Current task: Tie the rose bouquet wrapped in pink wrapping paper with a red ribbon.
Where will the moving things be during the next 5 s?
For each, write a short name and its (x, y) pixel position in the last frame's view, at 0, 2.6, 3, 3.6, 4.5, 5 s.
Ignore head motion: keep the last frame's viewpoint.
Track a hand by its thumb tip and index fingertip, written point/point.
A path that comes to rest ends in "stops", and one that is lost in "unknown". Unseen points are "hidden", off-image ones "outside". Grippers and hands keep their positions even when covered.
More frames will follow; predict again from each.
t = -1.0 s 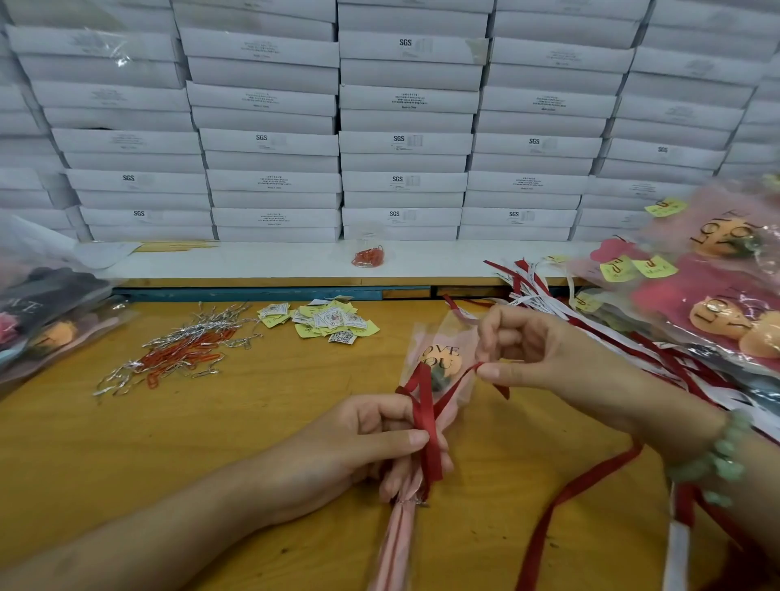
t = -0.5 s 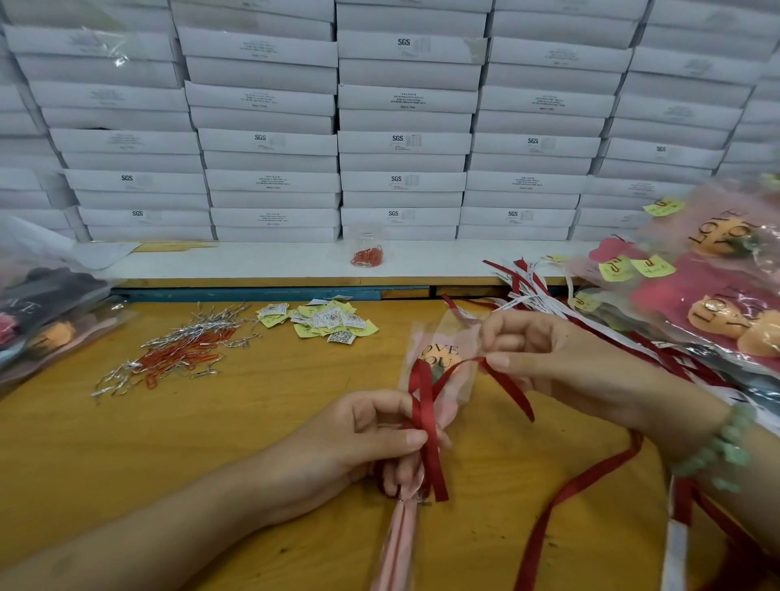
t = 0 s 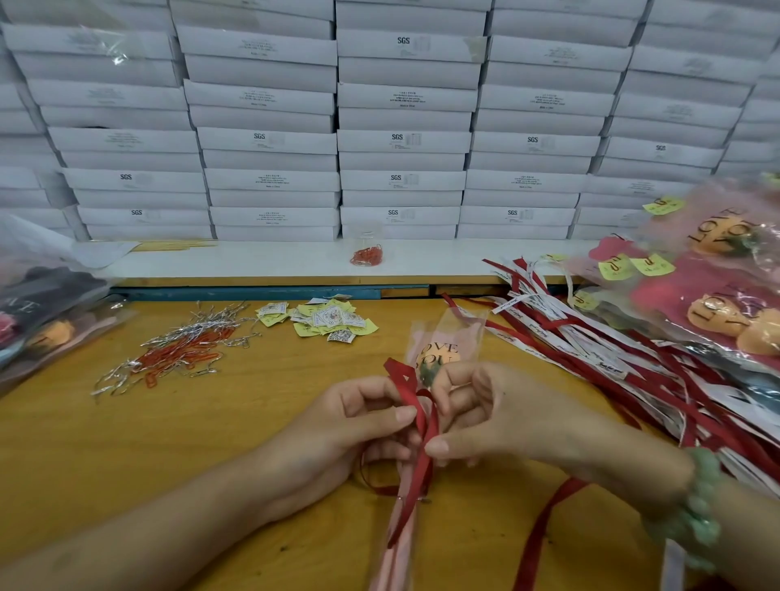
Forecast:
rose bouquet in pink wrapping: (427, 384) (437, 400) stops
red ribbon: (422, 429) (447, 415) (443, 423) (426, 434) (429, 447) (431, 449)
right hand: (422, 452)/(442, 417) (479, 354)/(505, 383) (483, 402)/(521, 409) (440, 426)/(433, 414) (451, 448)/(450, 420) (460, 461)/(457, 439)

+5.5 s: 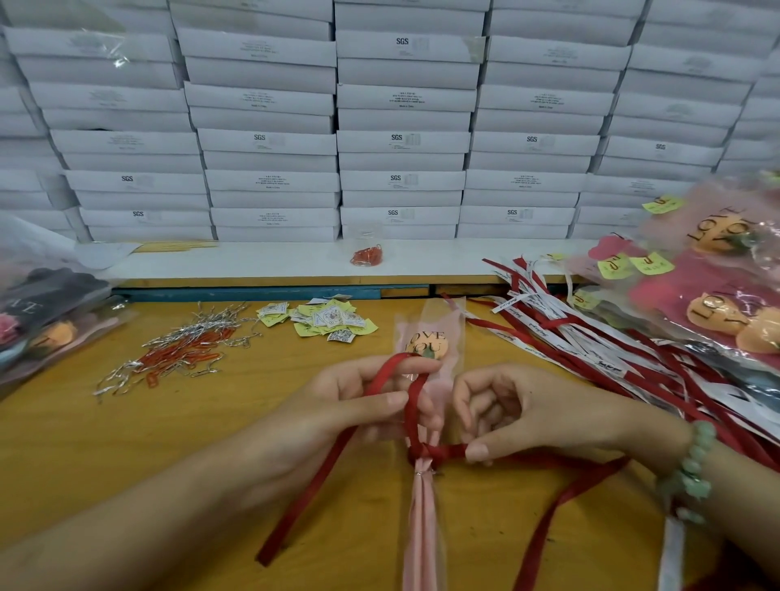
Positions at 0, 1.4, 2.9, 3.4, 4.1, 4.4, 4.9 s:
red ribbon: (422, 450) (429, 439) (423, 450) (425, 441) (409, 442) (421, 435) (439, 433)
left hand: (414, 401)/(441, 368) (427, 424)/(414, 470) (435, 422)/(446, 451) (426, 415)/(441, 441) (415, 422)/(413, 419) (423, 426)/(427, 424) (421, 430)/(432, 422)
right hand: (462, 460)/(464, 432) (442, 435)/(418, 410) (432, 398)/(415, 410) (436, 420)/(435, 414) (409, 447)/(423, 432) (415, 440)/(420, 399) (433, 437)/(424, 418)

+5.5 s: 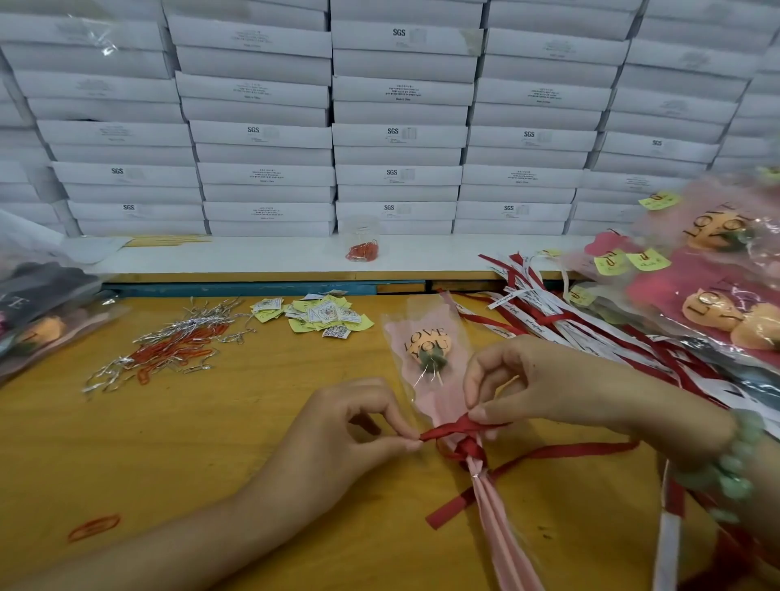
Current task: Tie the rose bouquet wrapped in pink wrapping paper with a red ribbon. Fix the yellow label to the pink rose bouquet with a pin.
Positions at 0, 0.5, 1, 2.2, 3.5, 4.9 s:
rose bouquet in pink wrapping: (445, 402) (445, 402) (445, 402) (433, 401) (375, 500) (375, 500)
red ribbon: (462, 435) (478, 441) (493, 440) (434, 441) hidden hidden
left hand: (426, 446)/(418, 441) (432, 469)/(427, 471) (435, 478)/(431, 475) (378, 374)/(375, 414) (336, 370)/(347, 327) (311, 366)/(326, 348)
right hand: (465, 418)/(467, 412) (496, 420)/(498, 414) (513, 412)/(515, 407) (452, 389)/(442, 385) (450, 352)/(468, 381) (380, 319)/(388, 350)

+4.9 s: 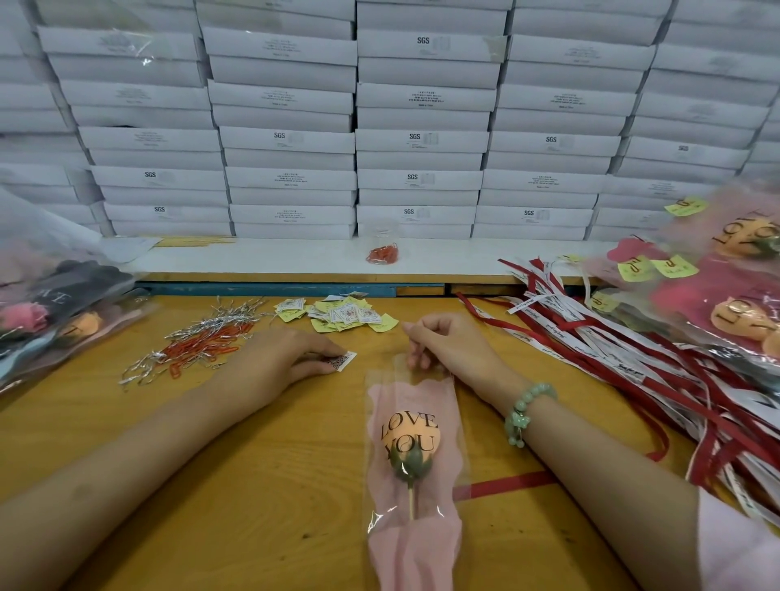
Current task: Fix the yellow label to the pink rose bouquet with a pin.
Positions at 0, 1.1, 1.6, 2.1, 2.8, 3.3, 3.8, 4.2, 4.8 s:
yellow label: (345, 361) (356, 348) (380, 340) (402, 359) (404, 364) (404, 364) (407, 360) (393, 363) (383, 374)
red paper clip: hidden hidden hidden hidden hidden hidden (278, 310) (360, 354) (375, 363)
left hand: (334, 365)/(349, 348) (348, 351)/(347, 333) (362, 357)/(361, 349) (254, 300)/(276, 291) (231, 351)/(236, 349) (217, 326)/(234, 323) (272, 312)/(288, 307) (364, 357)/(363, 339) (376, 363)/(381, 350)
right hand: (402, 321)/(410, 351) (377, 353)/(379, 346) (392, 329)/(389, 342) (392, 337)/(401, 352) (390, 345)/(401, 354) (390, 345)/(399, 354) (390, 346)/(399, 349) (378, 347)/(390, 341) (373, 353)/(379, 348)

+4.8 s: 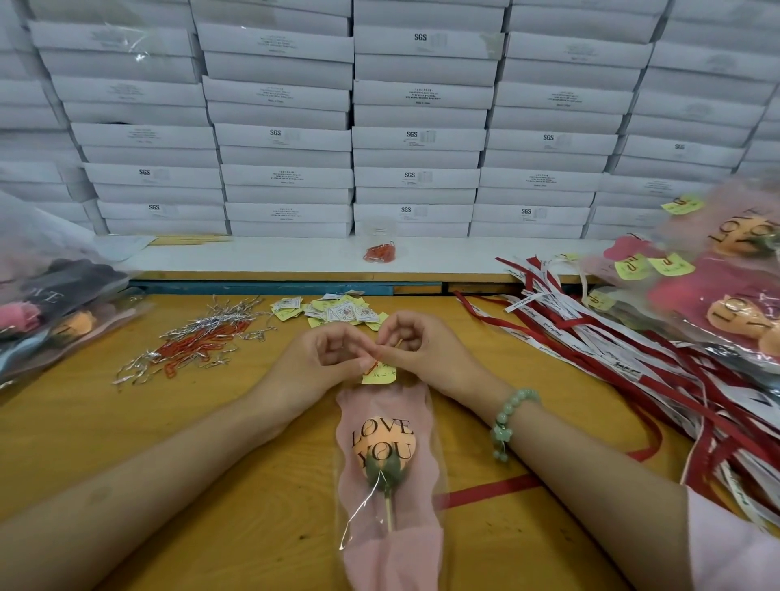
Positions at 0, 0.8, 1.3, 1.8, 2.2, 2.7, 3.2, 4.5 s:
red paper clip: (372, 362) (370, 356) (371, 354) (383, 345) (378, 349) (370, 350) (376, 348) (377, 346)
left hand: (373, 362)/(379, 349) (368, 367)/(367, 347) (370, 365)/(369, 348) (373, 367)/(373, 347) (370, 363)/(367, 351) stops
right hand: (370, 351)/(376, 347) (369, 340)/(370, 352) (369, 340)/(368, 353) (384, 328)/(385, 342) (376, 334)/(380, 343) (369, 347)/(375, 353) (372, 337)/(376, 349) (382, 343)/(379, 333)

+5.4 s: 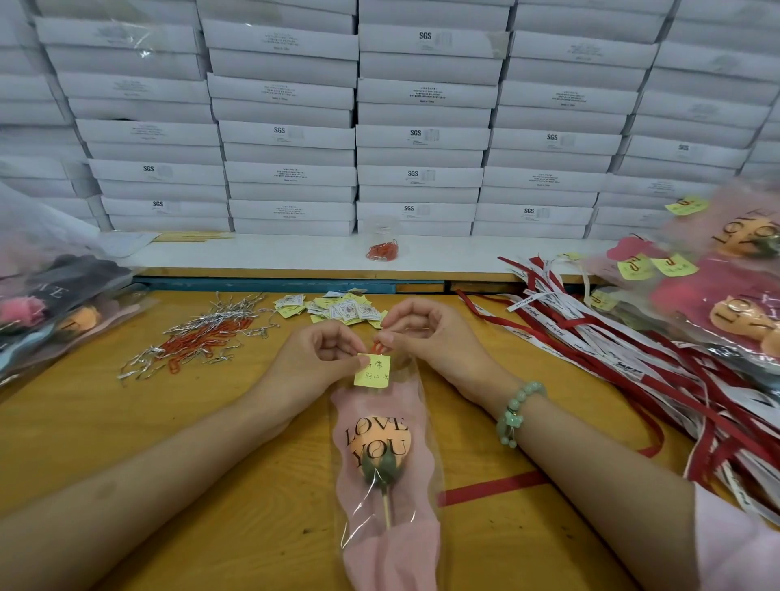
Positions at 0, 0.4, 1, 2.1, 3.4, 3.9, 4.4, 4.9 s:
left hand: (370, 362)/(366, 352) (369, 362)/(366, 353) (369, 359)/(366, 350) (368, 359)/(366, 352) (368, 357)/(364, 352) (366, 352)/(361, 334) (348, 346)/(357, 332) (344, 347)/(363, 334)
right hand: (377, 338)/(380, 325) (372, 348)/(377, 334) (382, 340)/(376, 325) (378, 338)/(377, 322) (375, 344)/(375, 334) (388, 314)/(385, 305) (370, 446)/(444, 472) (391, 539)/(453, 570)

